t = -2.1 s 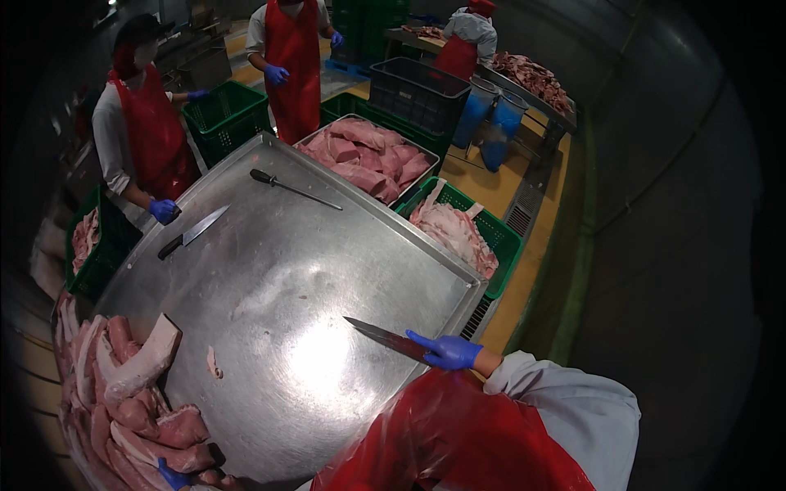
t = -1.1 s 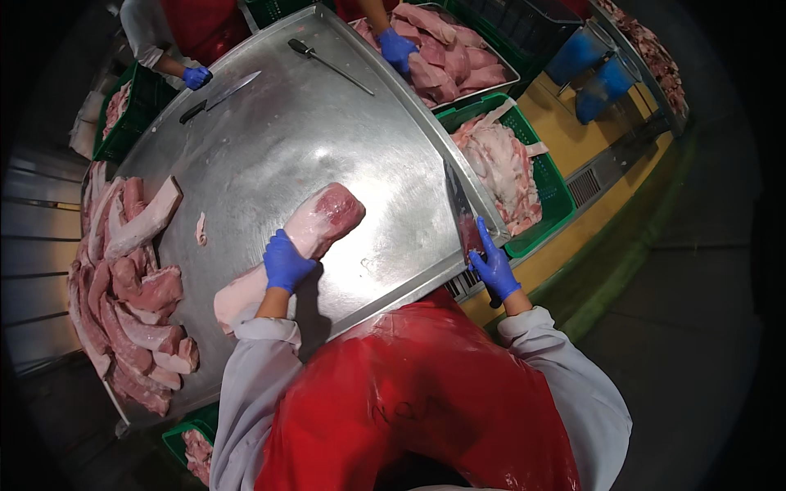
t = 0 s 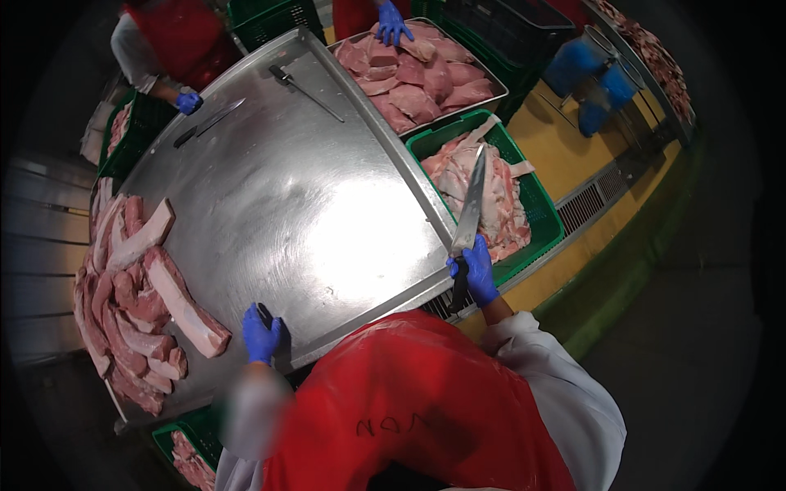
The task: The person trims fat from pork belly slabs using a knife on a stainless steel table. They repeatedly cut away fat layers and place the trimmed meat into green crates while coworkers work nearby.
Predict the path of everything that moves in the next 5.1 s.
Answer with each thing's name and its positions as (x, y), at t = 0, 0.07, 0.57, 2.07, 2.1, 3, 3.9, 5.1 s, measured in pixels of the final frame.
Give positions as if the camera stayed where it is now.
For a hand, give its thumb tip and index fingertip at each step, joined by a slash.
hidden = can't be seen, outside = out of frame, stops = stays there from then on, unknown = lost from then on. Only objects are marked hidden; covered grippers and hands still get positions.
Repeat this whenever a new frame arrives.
large black-handled butcher knife: (468, 227) (465, 225) (496, 295) hidden hidden hidden hidden hidden
short strip of pork fat: (521, 169) (521, 169) (521, 169) (521, 169) (521, 169) (509, 181) (538, 144) hidden
left hand: (274, 317)/(251, 301) (278, 322)/(255, 305) (278, 377)/(258, 365) (284, 431)/(276, 423) (285, 427)/(277, 419) (342, 403)/(340, 395) (476, 226)/(474, 205) (398, 340)/(387, 329)
right hand: (463, 250)/(462, 239) (461, 243)/(461, 234) (484, 298)/(490, 295) (405, 335)/(405, 340) (422, 338)/(423, 341) (497, 187)/(502, 176) (540, 151)/(525, 142) (420, 165)/(416, 162)

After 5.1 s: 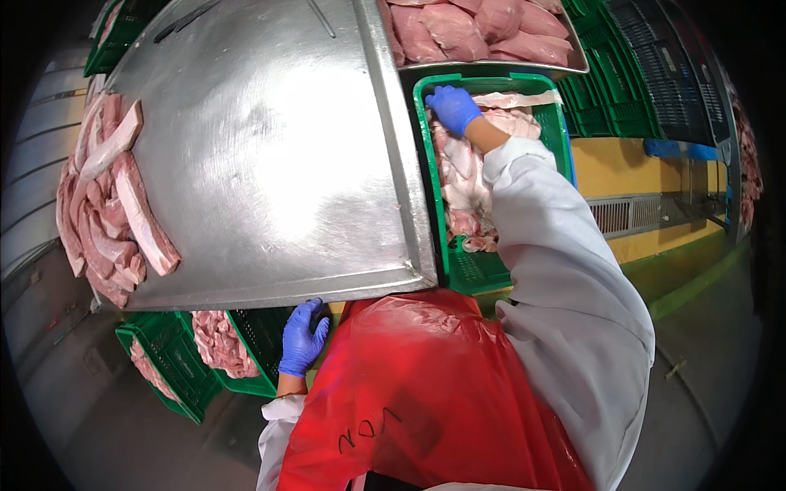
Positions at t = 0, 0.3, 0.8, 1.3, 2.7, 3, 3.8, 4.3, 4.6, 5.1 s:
pair of blue rubber gloves: hidden hidden hidden hidden hidden hidden (288, 325) (293, 305) (246, 307) (300, 413)
left hand: (327, 321)/(319, 305) (324, 318)/(317, 304) (322, 316)/(314, 300) (322, 303)/(315, 298) (332, 294)/(321, 292) (258, 320)/(239, 308) (254, 324)/(262, 300) (237, 298)/(237, 286) (254, 319)/(257, 301) (331, 385)/(344, 375)
right hand: (438, 110)/(434, 104) (480, 116)/(478, 105) (527, 103)/(521, 84) (468, 173)/(472, 145) (320, 246)/(310, 211) (306, 333)/(244, 323) (433, 335)/(285, 293) (490, 344)/(347, 261) (463, 199)/(441, 158) (263, 447)/(254, 443)

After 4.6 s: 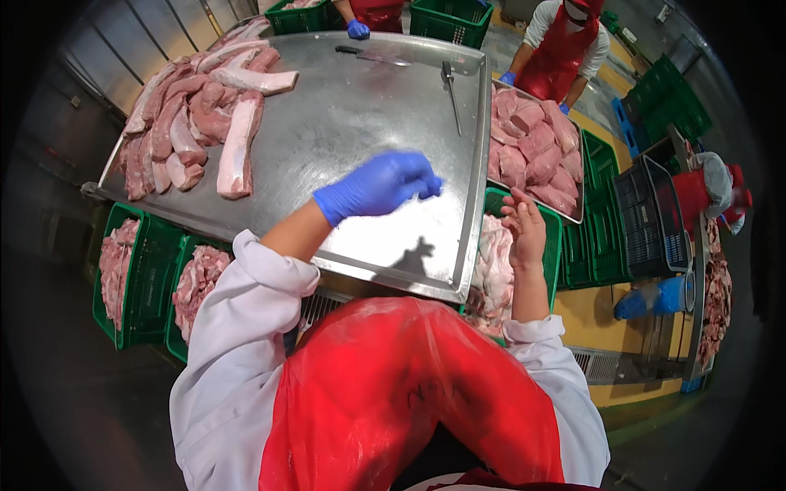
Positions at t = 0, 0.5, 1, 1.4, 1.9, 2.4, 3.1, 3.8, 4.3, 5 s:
pair of blue rubber gloves: (424, 184) (396, 280) (352, 245) (376, 226) (371, 226) (402, 197) (390, 215) (422, 231) (393, 303) (450, 374)
left hand: (430, 189)/(428, 187) (410, 288)/(420, 288) (342, 254)/(361, 245) (350, 241)/(373, 224) (350, 239)/(356, 219) (287, 210)/(285, 196) (387, 205)/(390, 201) (414, 212)/(416, 211) (361, 275)/(368, 250) (280, 304)/(278, 299)
right hand: (523, 202)/(514, 190) (372, 270)/(369, 259) (388, 264)/(391, 257) (407, 213)/(418, 211) (398, 215)/(387, 208) (452, 188)/(445, 180) (424, 215)/(428, 208) (424, 256)/(447, 225) (392, 289)/(387, 279) (448, 364)/(447, 358)

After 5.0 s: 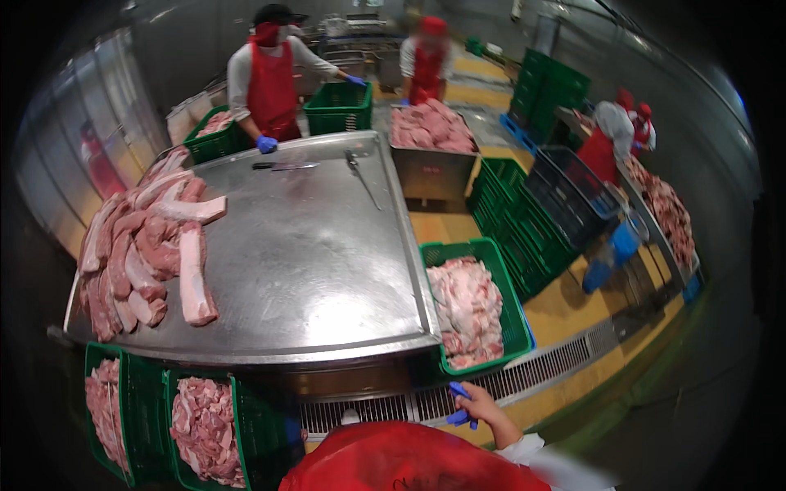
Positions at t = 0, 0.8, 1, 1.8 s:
pair of blue rubber gloves: (462, 406) (521, 419) (536, 389) (583, 394)
left hand: (281, 407)/(277, 404) (339, 414)/(335, 415) (344, 410)/(341, 412) (360, 478)/(365, 481)
right hand: (456, 398)/(452, 395) (519, 413)/(517, 411) (535, 382)/(533, 379) (582, 387)/(580, 382)

